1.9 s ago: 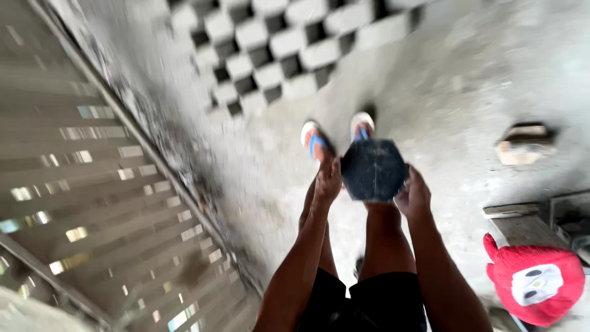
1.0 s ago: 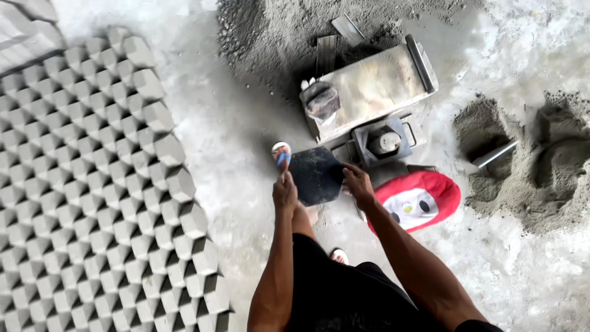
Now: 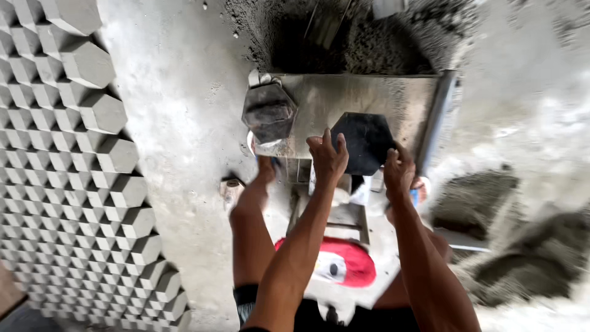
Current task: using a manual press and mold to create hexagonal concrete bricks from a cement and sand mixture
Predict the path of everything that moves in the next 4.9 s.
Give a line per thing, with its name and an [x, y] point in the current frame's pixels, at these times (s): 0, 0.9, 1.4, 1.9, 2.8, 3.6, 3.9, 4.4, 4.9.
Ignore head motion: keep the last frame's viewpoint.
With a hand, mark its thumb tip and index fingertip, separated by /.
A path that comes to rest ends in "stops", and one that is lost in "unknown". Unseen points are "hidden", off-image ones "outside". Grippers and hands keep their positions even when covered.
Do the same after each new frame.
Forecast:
black hexagonal base plate: [361, 143] [356, 118] stops
steel hexagonal mold with handles: [355, 189] [343, 211] [363, 136] [363, 137] [372, 95] hidden hidden hidden [367, 110]
dirty brownish metal scraper: [327, 23] [327, 23] [327, 23] [327, 23] [327, 23] [338, 8] outside outside outside
light gray metal scraper: [389, 7] [389, 7] [389, 7] [389, 7] [389, 7] outside outside [480, 2] outside
left hand: [341, 137]/[328, 131] [291, 188]/[296, 195] [290, 124]/[289, 120] [322, 137]/[311, 130] [326, 121]/[313, 105] [340, 20]/outside outside outside [325, 7]/outside
right hand: [391, 150]/[391, 140] [400, 200]/[394, 204] [433, 129]/[422, 140] [432, 127]/[424, 126] [439, 93]/[443, 95] outside outside [486, 11]/[486, 9] [410, 5]/outside

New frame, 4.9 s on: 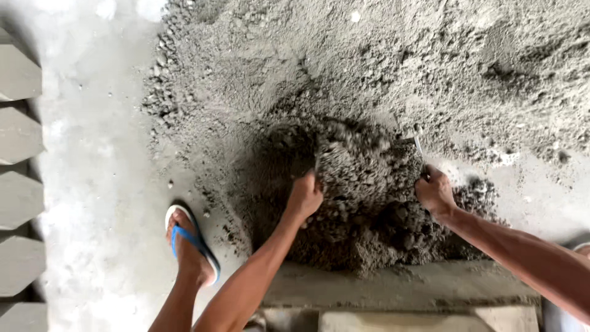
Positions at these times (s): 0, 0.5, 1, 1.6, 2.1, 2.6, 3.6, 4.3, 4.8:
dirty brownish metal scraper: [316, 171] [321, 212] [346, 296] outside outside [308, 166] outside outside [288, 275]
light gray metal scraper: [419, 157] [493, 236] outside outside outside outside outside outside outside
left hand: [315, 187]/[314, 176] [325, 231]/[323, 221] outside outside outside [303, 231]/[293, 197] outside outside outside/[278, 318]
right hand: [418, 183]/[421, 169] [463, 219]/[459, 189] outside outside outside [485, 302]/[457, 274] outside outside outside

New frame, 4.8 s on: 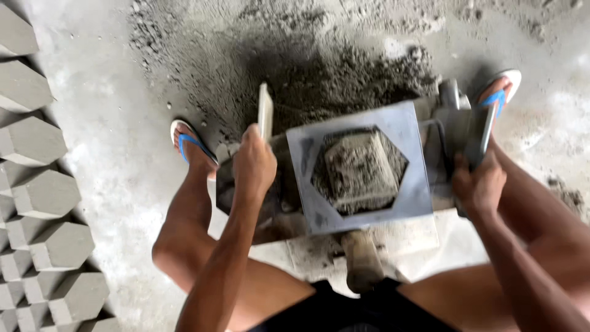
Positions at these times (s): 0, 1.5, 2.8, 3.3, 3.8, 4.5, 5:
dirty brownish metal scraper: [265, 113] hidden [327, 65] stops
light gray metal scraper: [472, 136] hidden [360, 68] stops
wooden hexagonal tamper: hidden [250, 287] [345, 159] [370, 136] [369, 149] [370, 143] [368, 143]
steel pipe: [451, 106] hidden [458, 144] [486, 220] [435, 202] [434, 187] [465, 151]
left hand: [267, 144]/[259, 129] [249, 292]/[218, 292] [405, 165]/[380, 129] [365, 162]/[345, 114] [343, 170]/[336, 141] [339, 173]/[335, 146] [384, 166]/[368, 133]
right hand: [461, 155]/[484, 151] outside/[197, 319] [459, 117]/[465, 121] [496, 244]/[496, 190] [408, 236]/[430, 256] [427, 217]/[420, 190] [484, 174]/[470, 189]

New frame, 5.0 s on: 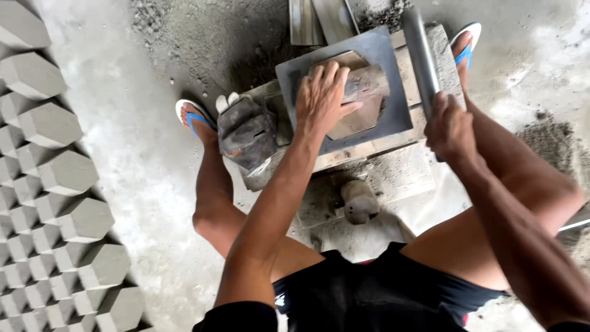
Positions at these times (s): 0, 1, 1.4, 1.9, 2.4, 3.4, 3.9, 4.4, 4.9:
wooden hexagonal tamper: [348, 94] [287, 221] [275, 245] [261, 245] stops
steel pipe: [422, 74] hidden hidden hidden hidden [390, 64] stops
wide silver metal trowel plate: hidden hidden hidden hidden [569, 227] [495, 211] outside [405, 78] [332, 52]

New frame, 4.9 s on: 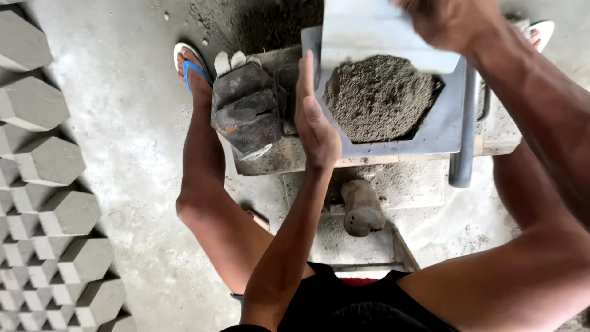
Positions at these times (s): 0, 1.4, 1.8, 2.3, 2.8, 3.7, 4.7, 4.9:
wide silver metal trowel plate: [389, 32] [399, 56] [446, 116] [445, 81] [449, 95] outside hidden hidden
left hand: [305, 103]/[304, 60] [339, 79]/[334, 45] [310, 66]/[312, 34] [340, 68]/[339, 32] [347, 75]/[343, 41] [589, 45]/outside outside [440, 212]/[426, 216]
right hand: outside/[441, 8] [462, 29]/[468, 42] [469, 89]/[468, 88] [462, 69]/[497, 56] [475, 93]/[486, 93] outside outside [459, 234]/[458, 222]

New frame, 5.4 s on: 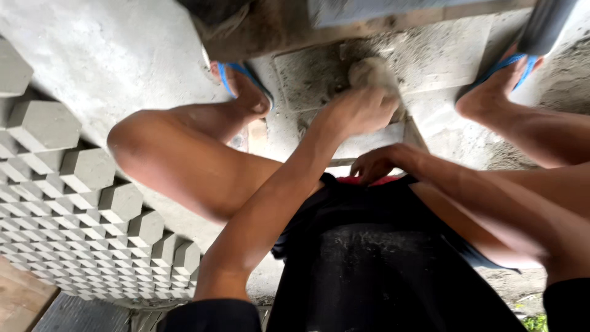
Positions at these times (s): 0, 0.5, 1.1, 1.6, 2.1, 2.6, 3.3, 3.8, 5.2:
dark hexagonal press lid: [217, 11] [217, 11] [217, 11] [217, 11] [217, 11] [217, 11] outside outside outside
stool with red cartoon cushion: [367, 180] [370, 178] [367, 167] [379, 167] stops
left hand: [392, 109]/[376, 127] [378, 116]/[366, 135] [417, 83]/[426, 71] [442, 82]/[449, 66] [376, 53]/[392, 28] outside outside outside outside
right hand: [360, 187]/[353, 181] [371, 185]/[370, 184] [366, 178]/[359, 174] [372, 174]/[350, 164] [398, 121]/[384, 98] outside outside outside unknown

